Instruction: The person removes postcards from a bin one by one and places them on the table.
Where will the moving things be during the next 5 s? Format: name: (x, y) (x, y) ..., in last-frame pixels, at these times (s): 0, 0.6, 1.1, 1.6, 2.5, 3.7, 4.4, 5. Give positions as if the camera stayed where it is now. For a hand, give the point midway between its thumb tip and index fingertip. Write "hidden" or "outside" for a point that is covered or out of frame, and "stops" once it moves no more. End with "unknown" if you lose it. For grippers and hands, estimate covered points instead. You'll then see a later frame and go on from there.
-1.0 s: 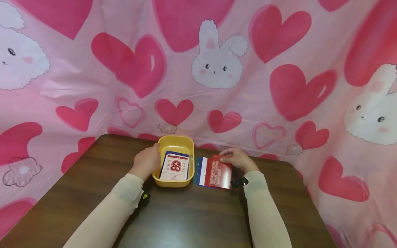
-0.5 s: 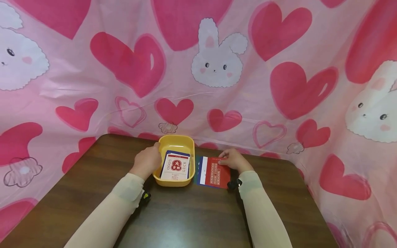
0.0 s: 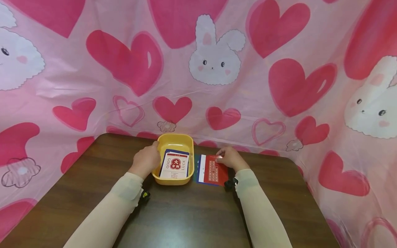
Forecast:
white and red GOOD LUCK postcard: (176, 166) (176, 166) (176, 166) (176, 166) (176, 166) (175, 166) (183, 154) (212, 155)
right hand: (217, 160) (216, 161) (217, 160) (216, 150) (175, 149) (171, 158) (182, 139) (213, 139)

